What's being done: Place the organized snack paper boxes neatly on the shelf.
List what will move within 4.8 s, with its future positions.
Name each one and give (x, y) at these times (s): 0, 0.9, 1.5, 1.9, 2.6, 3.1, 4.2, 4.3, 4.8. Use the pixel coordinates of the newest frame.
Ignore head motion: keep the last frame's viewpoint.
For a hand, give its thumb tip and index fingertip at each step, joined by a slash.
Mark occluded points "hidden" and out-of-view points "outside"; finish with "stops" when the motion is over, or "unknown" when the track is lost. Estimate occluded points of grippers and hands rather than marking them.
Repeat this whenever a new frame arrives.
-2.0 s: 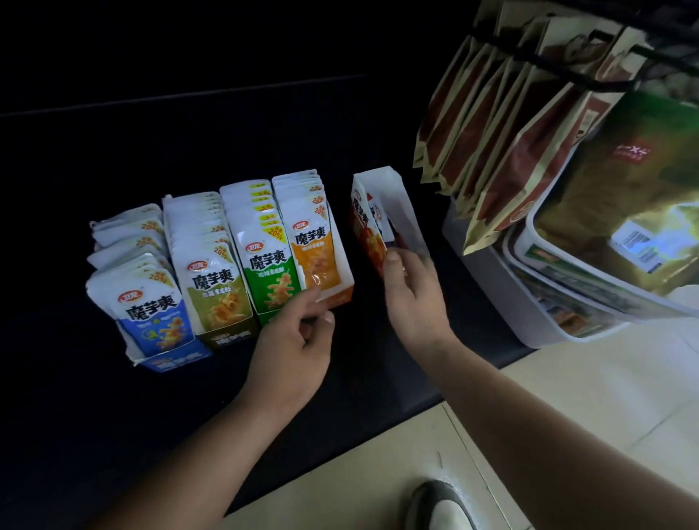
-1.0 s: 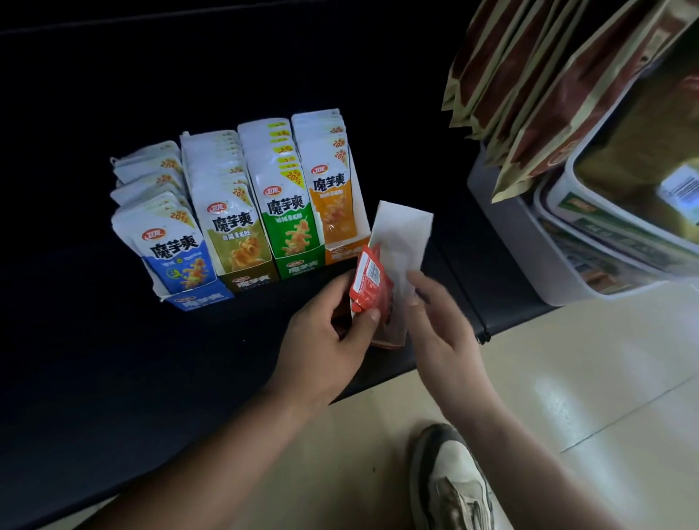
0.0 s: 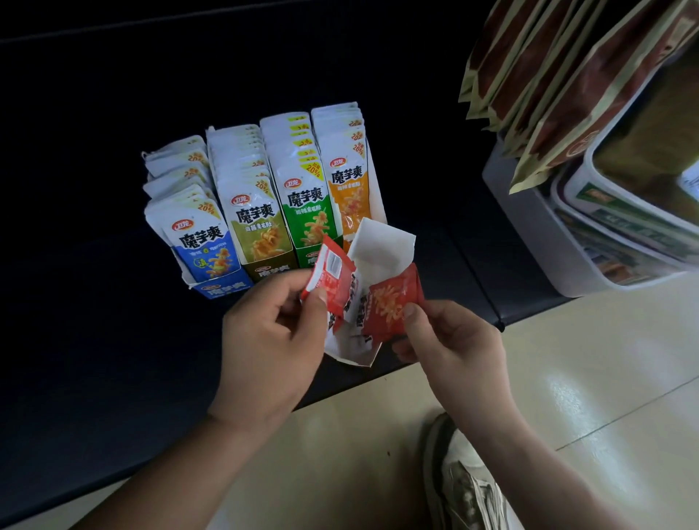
red konjac snack packet: (332, 279) (353, 236) (421, 263) (435, 271) (379, 334) (383, 340) (380, 351) stops
red konjac snack packet: hidden hidden hidden (353, 301) (383, 293) (397, 326) (383, 335) stops
red konjac snack packet: (388, 306) (412, 253) (413, 252) (414, 251) (414, 251) (414, 251) (409, 242) (400, 243) (369, 242)
left hand: (318, 292)/(324, 278) (309, 221)/(320, 224) (324, 266)/(346, 288) (324, 299)/(326, 316) (368, 278)/(377, 285) (389, 306)/(392, 324) (366, 263)/(372, 276) (368, 259)/(369, 257) (349, 256)/(348, 234)
right hand: (414, 309)/(404, 319) (432, 286)/(429, 270) (449, 255)/(456, 255) (462, 260)/(454, 252) (390, 339)/(390, 336) (395, 335)/(418, 322) (441, 261)/(434, 275) (427, 268)/(426, 284) (423, 273)/(408, 283)

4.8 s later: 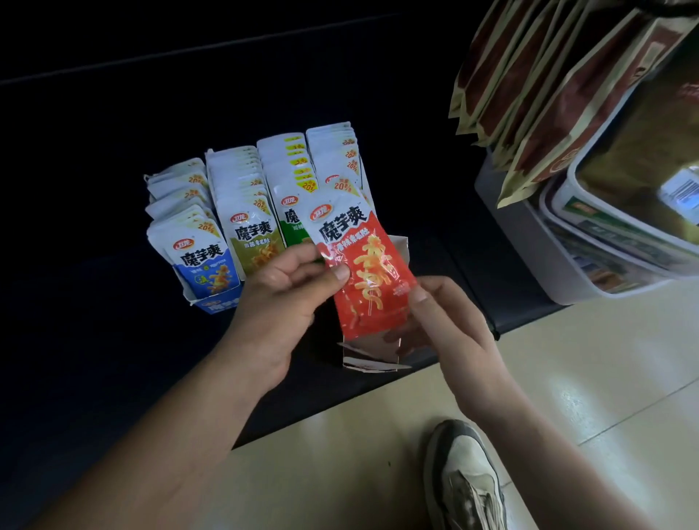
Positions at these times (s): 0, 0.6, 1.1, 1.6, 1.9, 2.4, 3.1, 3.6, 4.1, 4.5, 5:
red and white cardboard snack box: (376, 322) (376, 322) (376, 322) (375, 309) (375, 307) (375, 305) (390, 301) (434, 267) (411, 210) (390, 190) (390, 189)
red konjac snack packet: (375, 364) (375, 364) (375, 364) (379, 356) (377, 335) (371, 325) (392, 206) stops
red konjac snack packet: (360, 262) (403, 289) (390, 307) (383, 335) (379, 263) stops
red konjac snack packet: hidden (363, 263) (374, 266) (380, 327) (380, 248) stops
left hand: (344, 273)/(343, 252) (338, 288)/(341, 280) (329, 313)/(355, 291) (361, 357)/(360, 312) (358, 321)/(342, 298) (356, 313)/(342, 309) (362, 331)/(359, 298) (416, 301)/(409, 272) (345, 254)/(355, 246) (334, 252)/(341, 238) (308, 275)/(308, 261)
right hand: (414, 289)/(401, 297) (422, 289)/(424, 288) (404, 310)/(406, 303) (422, 305)/(398, 302) (421, 299)/(421, 278) (384, 278)/(408, 295) (404, 314)/(380, 300) (415, 322)/(455, 259) (416, 244)/(444, 219) (387, 237)/(415, 198) (390, 247)/(413, 211)

